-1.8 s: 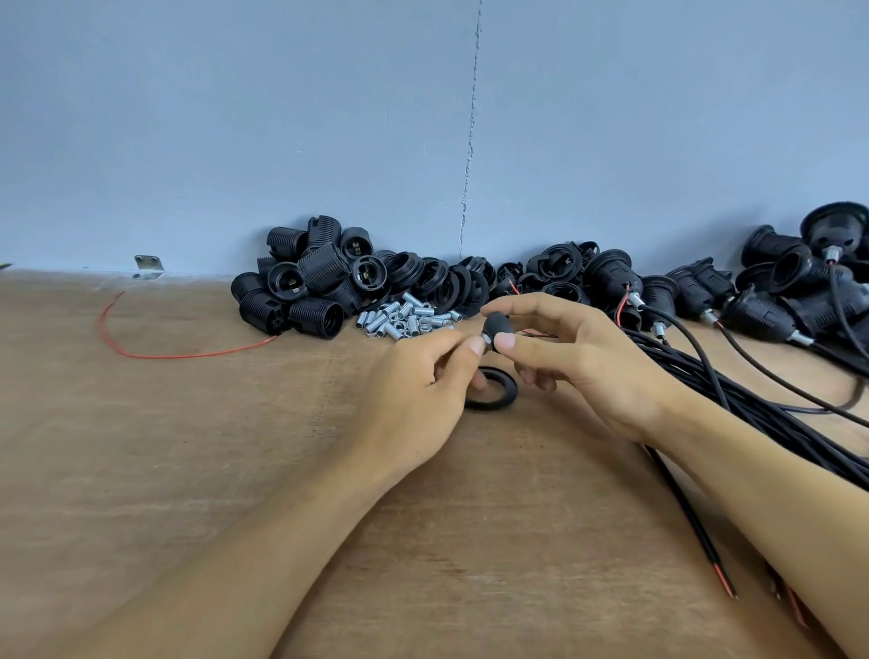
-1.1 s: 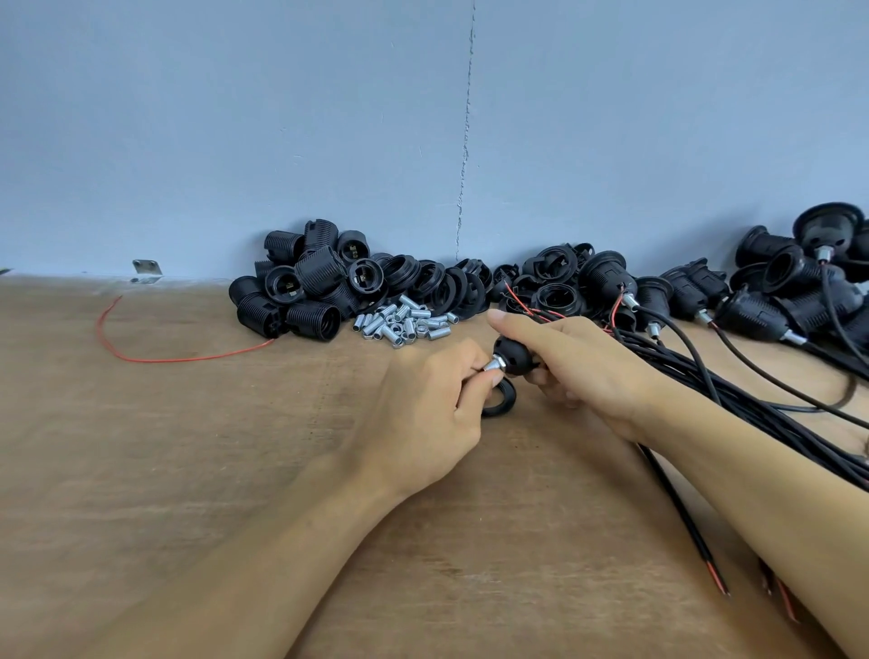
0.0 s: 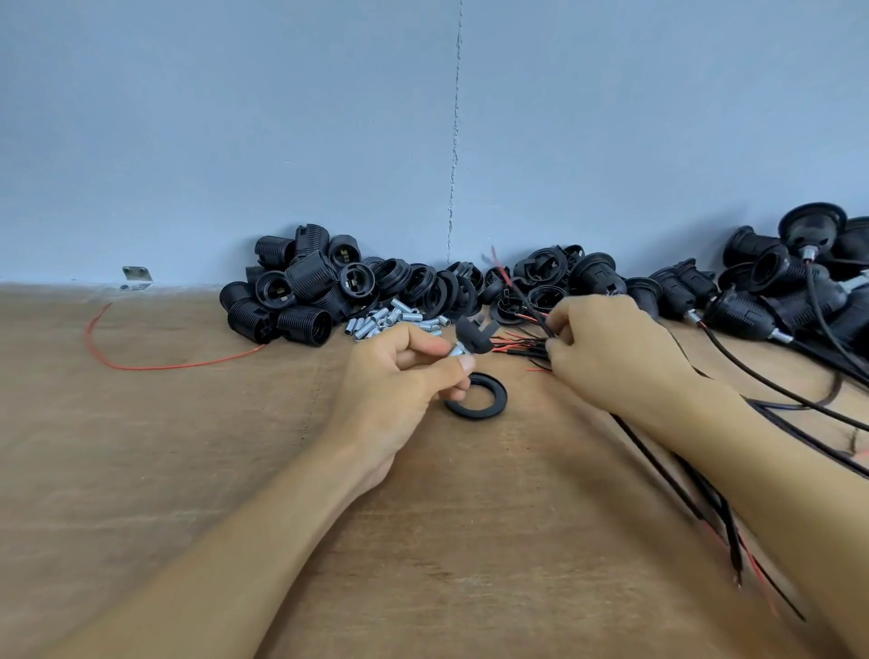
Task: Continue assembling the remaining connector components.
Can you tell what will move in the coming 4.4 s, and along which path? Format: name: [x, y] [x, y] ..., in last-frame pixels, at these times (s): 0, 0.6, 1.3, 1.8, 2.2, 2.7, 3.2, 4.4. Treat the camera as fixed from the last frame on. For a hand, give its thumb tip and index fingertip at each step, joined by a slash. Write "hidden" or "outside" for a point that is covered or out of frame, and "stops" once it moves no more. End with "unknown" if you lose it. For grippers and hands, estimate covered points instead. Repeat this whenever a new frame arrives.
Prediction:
black socket cap: [474, 336] [473, 345] [457, 338] [455, 339] [453, 349] [462, 349] [471, 339] [411, 306]
small threaded metal tube: [456, 351] [455, 358] [444, 353] [443, 356] [441, 358] [440, 361] [450, 353] [428, 318]
short black two-wire cable: [597, 387] [553, 302] [552, 315] [588, 283] [618, 257] [626, 244] [599, 237] [495, 364]
left hand: [466, 365]/[449, 354] [463, 376]/[452, 366] [447, 360]/[444, 320] [448, 361]/[462, 311] [439, 365]/[459, 331] [445, 368]/[463, 331] [459, 352]/[468, 309] [438, 320]/[407, 301]
right hand: [558, 337]/[549, 339] [545, 290]/[542, 281] [542, 286]/[526, 281] [593, 245]/[579, 247] [628, 226]/[618, 222] [616, 230]/[609, 232] [563, 232]/[568, 249] [561, 405]/[550, 394]

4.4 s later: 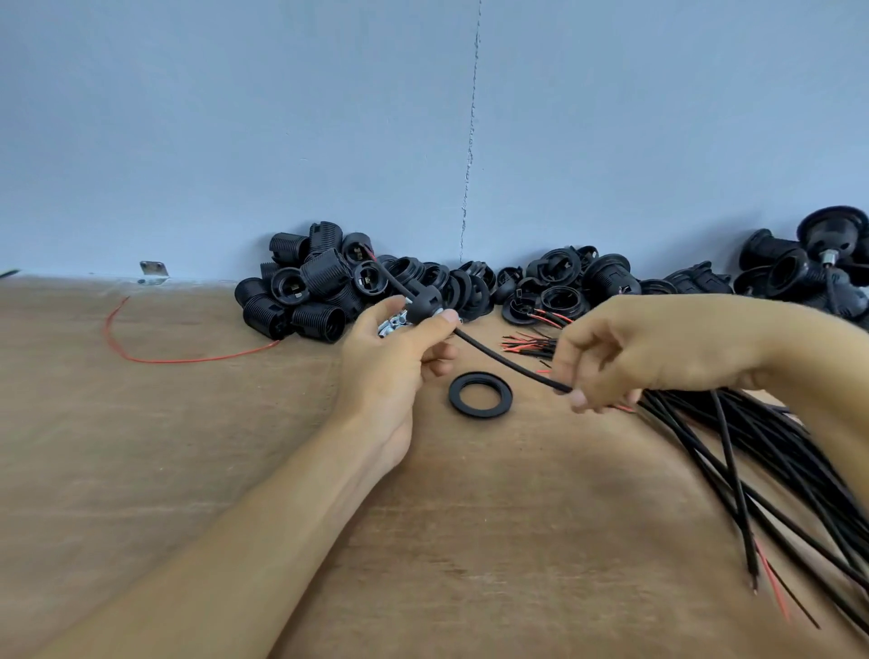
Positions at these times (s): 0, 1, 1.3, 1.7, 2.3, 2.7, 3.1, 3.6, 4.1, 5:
black socket cap: [425, 304] [468, 330] [476, 352] [470, 355] [471, 359] [470, 359] [471, 358] [522, 337] [528, 364] [528, 390]
small threaded metal tube: [443, 317] [492, 339] [490, 351] [486, 367] [491, 367] [490, 366] [492, 366] hidden hidden hidden
short black two-wire cable: [509, 364] [567, 349] [640, 372] [618, 383] [617, 382] [616, 383] [619, 383] [645, 392] [669, 400] [679, 402]
black threaded socket body: [324, 272] [324, 272] [324, 272] [324, 272] [324, 272] [332, 266] [329, 262] [431, 286] [446, 352] [452, 351]
left hand: [453, 319]/[422, 300] [480, 337]/[476, 343] [481, 362]/[481, 360] [448, 363]/[459, 376] [364, 289]/[364, 277] [354, 297]/[358, 279] [339, 302]/[358, 259] [440, 312]/[423, 298] [461, 374]/[452, 331] [451, 368]/[459, 334]
right hand: [575, 406]/[565, 395] [542, 352]/[539, 364] [492, 362]/[482, 329] [467, 376]/[452, 342] [463, 372]/[457, 331] [463, 373]/[455, 335] [462, 373]/[456, 334] [521, 337]/[500, 333] [491, 362]/[484, 358] [482, 353]/[487, 367]

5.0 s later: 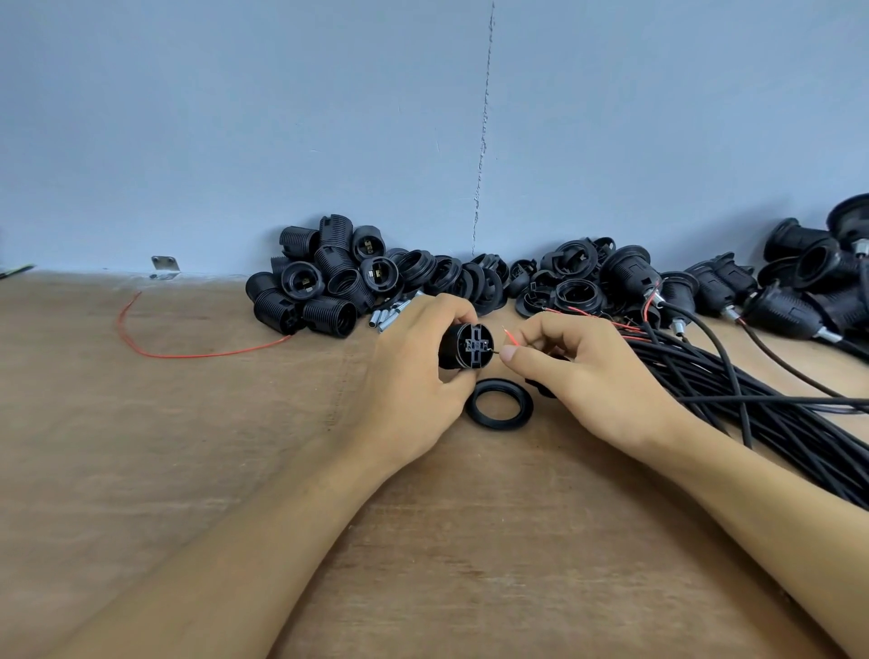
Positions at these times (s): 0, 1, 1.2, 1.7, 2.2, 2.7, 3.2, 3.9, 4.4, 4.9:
black socket cap: [546, 386] [562, 359] [559, 362] hidden hidden hidden hidden [559, 412] [553, 423] [551, 423]
short black two-wire cable: [706, 399] [716, 399] [713, 399] [707, 401] [703, 403] [705, 402] [708, 409] [716, 418] stops
black threaded socket body: [467, 347] [474, 353] [474, 358] [472, 362] [474, 362] [476, 365] [465, 346] [469, 354] [474, 356] [475, 358]
left hand: [465, 363]/[473, 329] [490, 373]/[492, 329] [498, 380]/[495, 335] [489, 384]/[497, 346] [489, 382]/[499, 342] [485, 383]/[503, 348] [497, 357]/[470, 327] [480, 374]/[478, 334] [478, 380]/[484, 339] [471, 375]/[486, 343]
right hand: [498, 348]/[503, 363] [504, 346]/[512, 365] [504, 350]/[517, 374] [498, 358]/[514, 381] [506, 359]/[512, 378] [504, 360]/[518, 380] [498, 352]/[497, 349] [503, 336]/[512, 376] [486, 376]/[506, 397] [483, 375]/[501, 398]

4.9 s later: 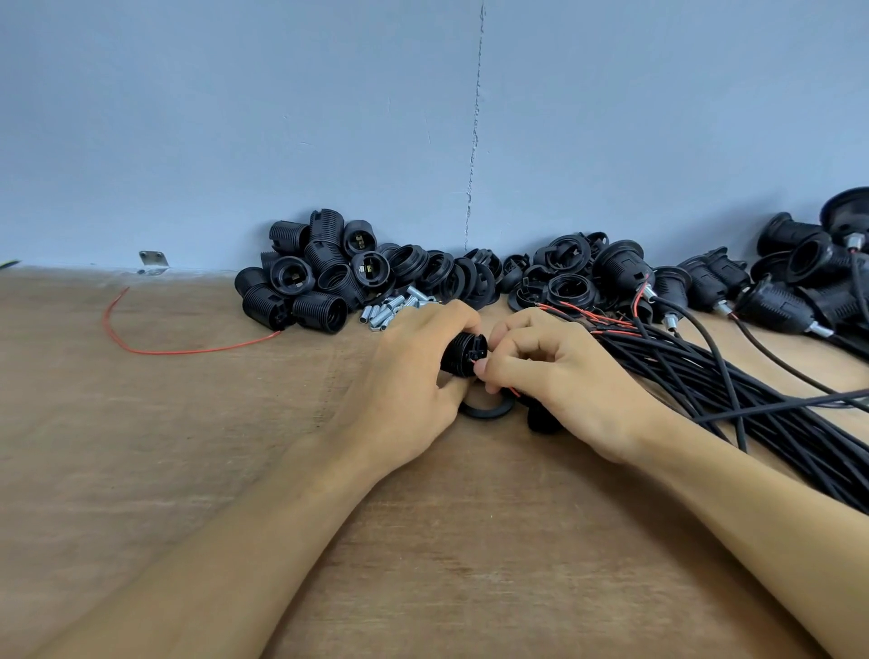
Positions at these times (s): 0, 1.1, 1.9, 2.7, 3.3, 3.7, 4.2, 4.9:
left hand: [462, 370]/[476, 338] [461, 367]/[474, 328] [479, 365]/[473, 326] [476, 367]/[469, 340] [481, 371]/[469, 339] [462, 367]/[469, 336] [476, 372]/[469, 339] [469, 366]/[472, 332]
right hand: [474, 370]/[491, 393] [488, 360]/[489, 366] [488, 349]/[484, 355] [490, 358]/[493, 365] [488, 350]/[484, 359] [490, 353]/[487, 365] [494, 346]/[490, 357] [490, 355]/[478, 356]

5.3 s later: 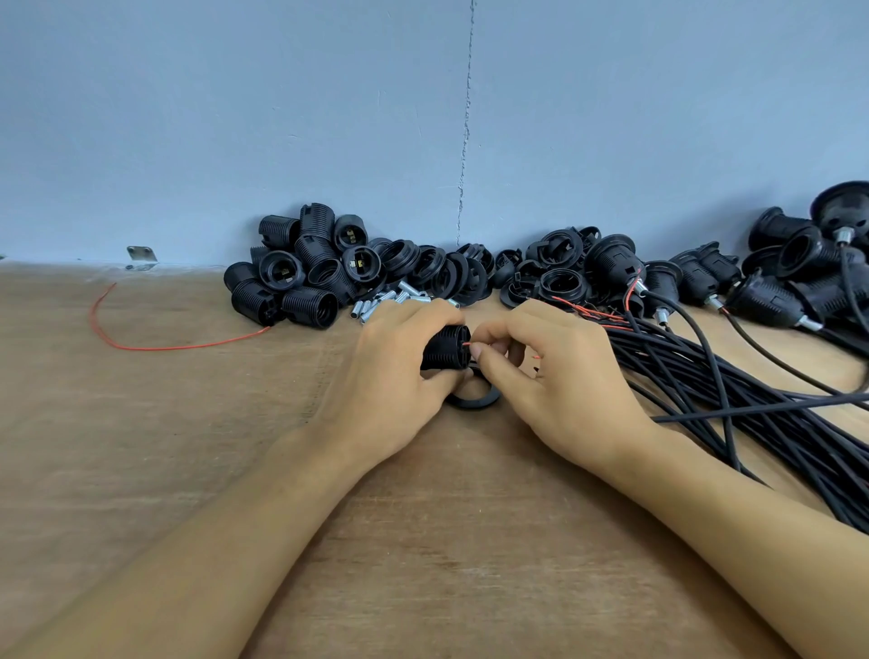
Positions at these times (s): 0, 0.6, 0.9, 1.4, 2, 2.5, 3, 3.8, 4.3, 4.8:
black socket cap: hidden hidden hidden hidden hidden [532, 374] [506, 346] [489, 344] stops
short black two-wire cable: [686, 416] [683, 418] [678, 420] [680, 420] [681, 421] [692, 405] [662, 418] [753, 434] [697, 428] [714, 438]
black threaded socket body: [445, 348] [453, 356] [452, 354] [452, 356] [457, 358] [436, 344] [432, 323] [454, 328] stops
left hand: [462, 366]/[461, 329] [465, 370]/[464, 339] [461, 368]/[461, 336] [464, 368]/[463, 336] [457, 365]/[464, 340] [469, 361]/[454, 307] [467, 321]/[452, 292] [462, 315]/[438, 310] [443, 325]/[443, 301] [456, 330]/[451, 313]
right hand: [485, 349]/[476, 349] [487, 355]/[487, 359] [482, 352]/[478, 359] [482, 349]/[476, 360] [484, 351]/[478, 366] [489, 401]/[500, 342] [503, 365]/[502, 331] [481, 358]/[451, 316] [477, 366]/[479, 325] [480, 366]/[477, 318]

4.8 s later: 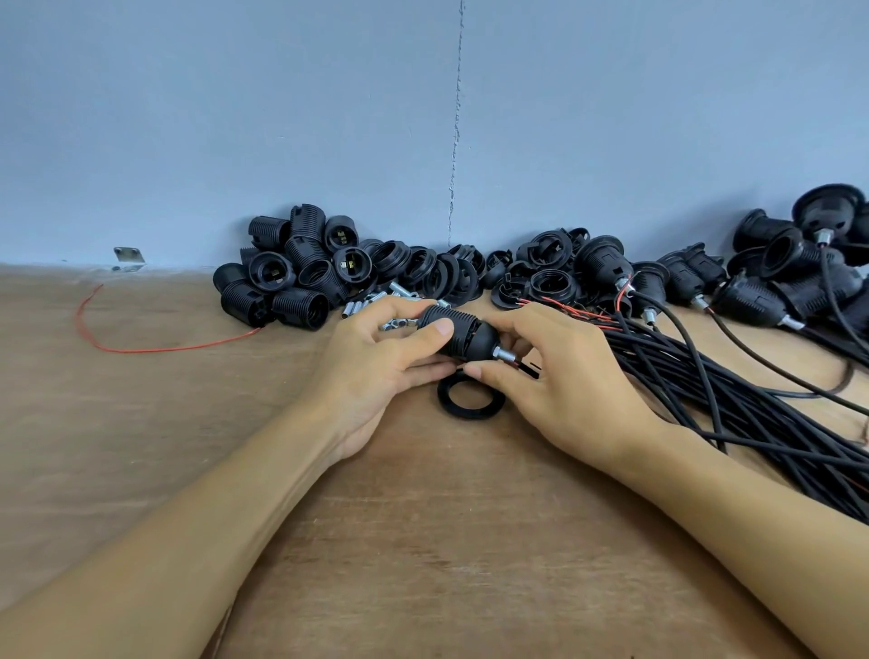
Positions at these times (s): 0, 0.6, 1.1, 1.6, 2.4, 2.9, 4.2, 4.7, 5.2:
black socket cap: [482, 341] [482, 339] [490, 328] [527, 306] [503, 330] [507, 333] [519, 329] [524, 314] [514, 328]
small threaded metal tube: [504, 355] [505, 351] [513, 340] [549, 323] [531, 337] [533, 341] hidden [548, 324] [538, 333]
short black two-wire cable: [699, 435] [714, 439] [707, 437] [639, 401] [554, 355] hidden hidden hidden hidden
black threaded socket body: [447, 329] [450, 326] [456, 319] [499, 295] [468, 327] [471, 330] [482, 323] [490, 310] [481, 329]
black plastic ring: [471, 394] [471, 394] [471, 394] [455, 378] [439, 326] [447, 322] [456, 315] [468, 299] [457, 324]
left hand: [447, 330]/[442, 313] [454, 320]/[449, 292] [468, 312]/[450, 279] [501, 406]/[458, 369] [446, 314]/[464, 320] [465, 344]/[462, 290] [430, 349]/[445, 319] [422, 287]/[441, 303] [431, 268]/[464, 276]
right hand: [471, 365]/[468, 318] [472, 363]/[469, 323] [475, 347]/[477, 311] [513, 313]/[513, 281] [490, 343]/[479, 308] [493, 334]/[476, 319] [502, 318]/[478, 316] [513, 311]/[496, 306] [499, 330]/[486, 314]

